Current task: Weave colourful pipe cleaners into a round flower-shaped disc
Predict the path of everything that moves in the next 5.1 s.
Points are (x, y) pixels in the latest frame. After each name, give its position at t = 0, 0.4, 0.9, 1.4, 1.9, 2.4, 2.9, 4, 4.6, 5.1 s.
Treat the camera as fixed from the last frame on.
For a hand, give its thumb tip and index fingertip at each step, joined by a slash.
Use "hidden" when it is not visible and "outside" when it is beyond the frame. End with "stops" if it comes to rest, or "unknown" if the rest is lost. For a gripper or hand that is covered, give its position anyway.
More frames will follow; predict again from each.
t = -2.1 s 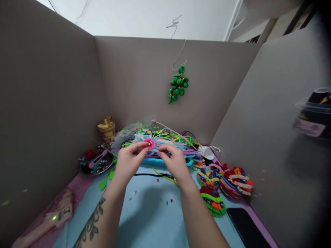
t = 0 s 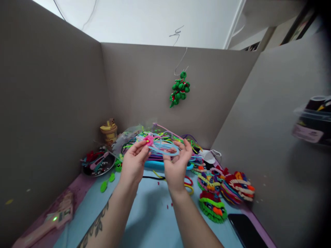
pink and light blue pipe cleaner flower disc: (149, 140) (148, 142) (151, 144) (148, 141) (157, 145) (159, 146) (159, 146) (158, 146) (160, 151) (160, 151)
left hand: (150, 147)/(146, 142) (150, 146)/(146, 143) (153, 149)/(148, 145) (150, 146)/(145, 143) (158, 151)/(156, 147) (159, 152)/(157, 148) (157, 152)/(157, 150) (157, 152)/(155, 150) (159, 156)/(158, 155) (156, 155)/(156, 146)
right hand: (167, 152)/(182, 142) (151, 159)/(146, 153) (152, 160)/(145, 158) (144, 190)/(138, 201) (165, 150)/(165, 151) (164, 150)/(163, 150) (162, 151)/(161, 154) (160, 151)/(163, 156) (166, 150)/(169, 157) (166, 149)/(164, 154)

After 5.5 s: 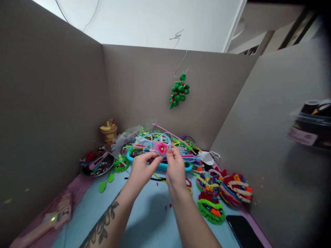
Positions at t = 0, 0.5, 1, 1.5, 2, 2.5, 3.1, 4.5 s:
pink and light blue pipe cleaner flower disc: (162, 148) (156, 147) (154, 146) (153, 148) (149, 146) (149, 147) (153, 148) (150, 144)
left hand: (161, 157)/(161, 161) (155, 153)/(153, 160) (152, 151)/(148, 148) (154, 156)/(154, 150) (150, 153)/(150, 149) (150, 155)/(151, 150) (154, 156)/(153, 151) (152, 151)/(151, 147)
right hand: (169, 148)/(164, 153) (172, 149)/(172, 144) (168, 153)/(163, 148) (173, 151)/(168, 148) (175, 149)/(174, 147) (177, 149)/(178, 147) (160, 156)/(159, 153) (161, 153)/(160, 151)

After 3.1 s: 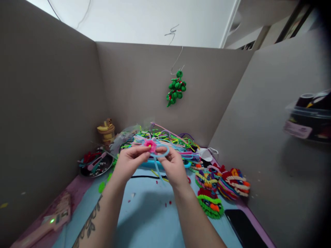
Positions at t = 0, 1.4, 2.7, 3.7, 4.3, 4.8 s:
left hand: (151, 154)/(151, 149) (150, 149)/(149, 145) (151, 150)/(152, 144) (156, 158)/(155, 157) (153, 153)/(154, 151) (153, 154)/(153, 152)

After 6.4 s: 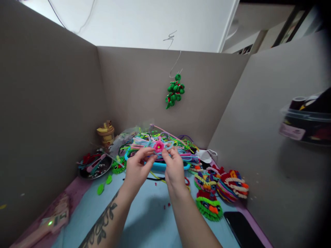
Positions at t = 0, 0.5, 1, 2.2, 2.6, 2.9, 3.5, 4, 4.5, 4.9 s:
pink and light blue pipe cleaner flower disc: (159, 147) (148, 145) (145, 145) (151, 145) (150, 145) (149, 145) (149, 145) (139, 140) (150, 145) (155, 148)
left hand: (156, 157)/(155, 152) (149, 152)/(148, 149) (145, 153)/(144, 149) (151, 153)/(151, 151) (151, 153)/(152, 150) (148, 154)/(150, 150) (149, 153)/(149, 149) (141, 147)/(139, 144) (150, 153)/(151, 150) (155, 157)/(156, 155)
right hand: (164, 148)/(162, 154) (163, 149)/(162, 151) (165, 150)/(165, 152) (150, 158)/(159, 145) (150, 157)/(164, 140) (148, 157)/(154, 144) (156, 157)/(156, 154) (129, 199)/(121, 206) (158, 153)/(161, 153) (161, 151)/(162, 152)

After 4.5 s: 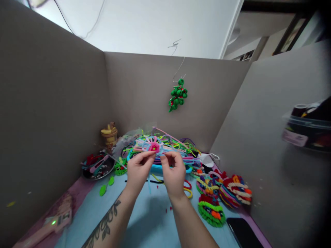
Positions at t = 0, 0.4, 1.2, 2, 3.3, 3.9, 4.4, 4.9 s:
pink and light blue pipe cleaner flower disc: (154, 147) (159, 150) (162, 152) (161, 153) (163, 155) (164, 149) (158, 153) (157, 155)
left hand: (154, 156)/(155, 152) (159, 160)/(160, 157) (160, 161)/(163, 159) (160, 160)/(161, 158) (160, 163)/(162, 161) (156, 157)/(155, 153) (161, 159)/(151, 149) (159, 160)/(152, 151)
right hand: (163, 156)/(164, 156) (165, 154)/(166, 155) (165, 155)/(165, 159) (171, 152)/(172, 153) (170, 152)/(170, 152) (171, 150)/(168, 155) (166, 152)/(162, 156) (161, 155)/(161, 158)

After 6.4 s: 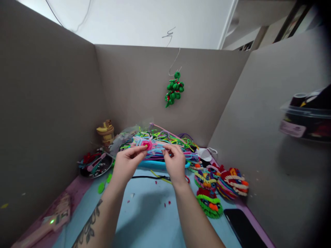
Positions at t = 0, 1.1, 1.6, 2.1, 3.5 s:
right hand: (166, 149)/(163, 148) (162, 151)/(162, 150) (158, 153)/(162, 151) (155, 156)/(166, 144) (159, 152)/(158, 150)

